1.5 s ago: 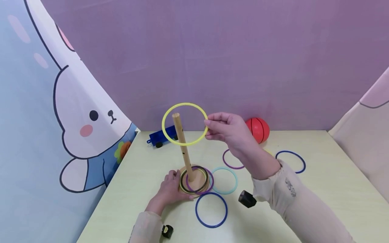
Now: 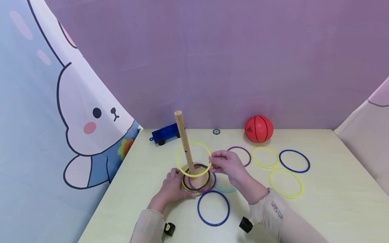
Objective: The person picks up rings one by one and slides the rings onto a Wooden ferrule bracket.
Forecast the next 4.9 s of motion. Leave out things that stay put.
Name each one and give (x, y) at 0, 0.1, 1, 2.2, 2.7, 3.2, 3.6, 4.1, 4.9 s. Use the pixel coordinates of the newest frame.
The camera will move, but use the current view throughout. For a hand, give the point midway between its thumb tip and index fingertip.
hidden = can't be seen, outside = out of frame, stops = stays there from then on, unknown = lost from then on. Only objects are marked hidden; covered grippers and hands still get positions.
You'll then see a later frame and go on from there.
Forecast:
yellow plastic ring: (194, 159) (196, 163) (197, 176) stops
dark blue plastic ring: (213, 208) (213, 208) (213, 208) (214, 208) (216, 212) (217, 211) (217, 204) (217, 189) (207, 166)
right hand: (209, 158) (209, 162) (209, 173) (225, 201) (228, 203) (227, 202) (228, 197) (228, 182) (223, 163)

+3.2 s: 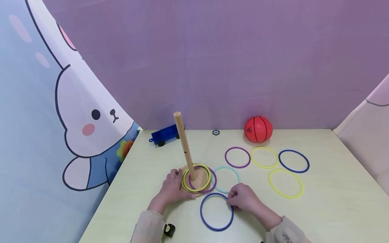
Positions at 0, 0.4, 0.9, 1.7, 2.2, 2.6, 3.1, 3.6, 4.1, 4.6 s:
dark blue plastic ring: (217, 212) (217, 205) (216, 189) (207, 167) (200, 150) (189, 134) (184, 128) (187, 127) (193, 153) (197, 174)
right hand: (227, 203) (227, 197) (228, 183) (222, 163) (218, 146) (209, 130) (203, 124) (203, 128) (206, 151) (206, 172)

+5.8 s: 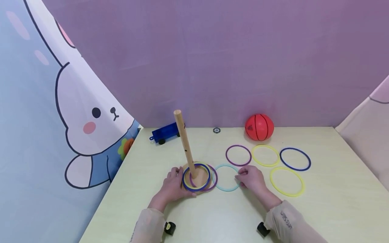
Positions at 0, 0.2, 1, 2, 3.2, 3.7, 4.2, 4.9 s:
light blue plastic ring: (227, 178) (228, 178) (233, 185) (234, 177) (200, 162) (193, 143) (186, 123) (195, 148)
right hand: (237, 176) (239, 178) (244, 182) (245, 172) (216, 153) (210, 135) (206, 117) (209, 143)

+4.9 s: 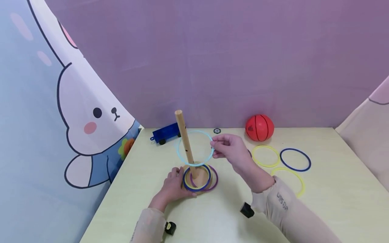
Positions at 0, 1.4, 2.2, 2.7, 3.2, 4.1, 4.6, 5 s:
light blue plastic ring: (196, 148) (197, 178) stops
yellow plastic ring: (288, 182) (288, 182) (288, 182) (288, 182) (287, 182) (287, 189) (275, 188) (262, 187)
right hand: (210, 143) (223, 173) (264, 176) (293, 181) (305, 181) (301, 188) (289, 186) (275, 184)

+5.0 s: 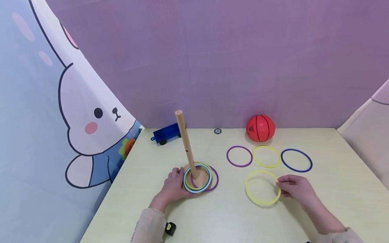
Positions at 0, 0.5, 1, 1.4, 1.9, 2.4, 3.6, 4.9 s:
yellow plastic ring: (263, 188) (246, 183) (233, 176) (222, 174) (211, 166) (200, 147) (195, 135) (199, 176)
right hand: (276, 184) (260, 177) (246, 170) (236, 167) (226, 158) (218, 139) (211, 130) (209, 171)

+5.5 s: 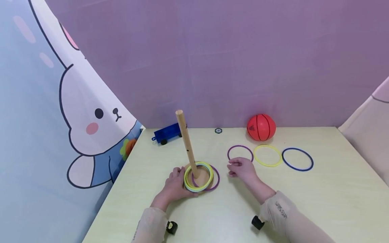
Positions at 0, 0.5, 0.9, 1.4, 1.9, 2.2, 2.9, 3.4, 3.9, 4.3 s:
purple plastic ring: (240, 155) (240, 155) (240, 155) (239, 155) (236, 171) (236, 176) (232, 186) (218, 185) (206, 167) (199, 156)
right hand: (227, 165) (244, 162) (249, 160) (247, 162) (248, 170) (247, 174) (243, 179) (231, 177) (221, 161) (216, 148)

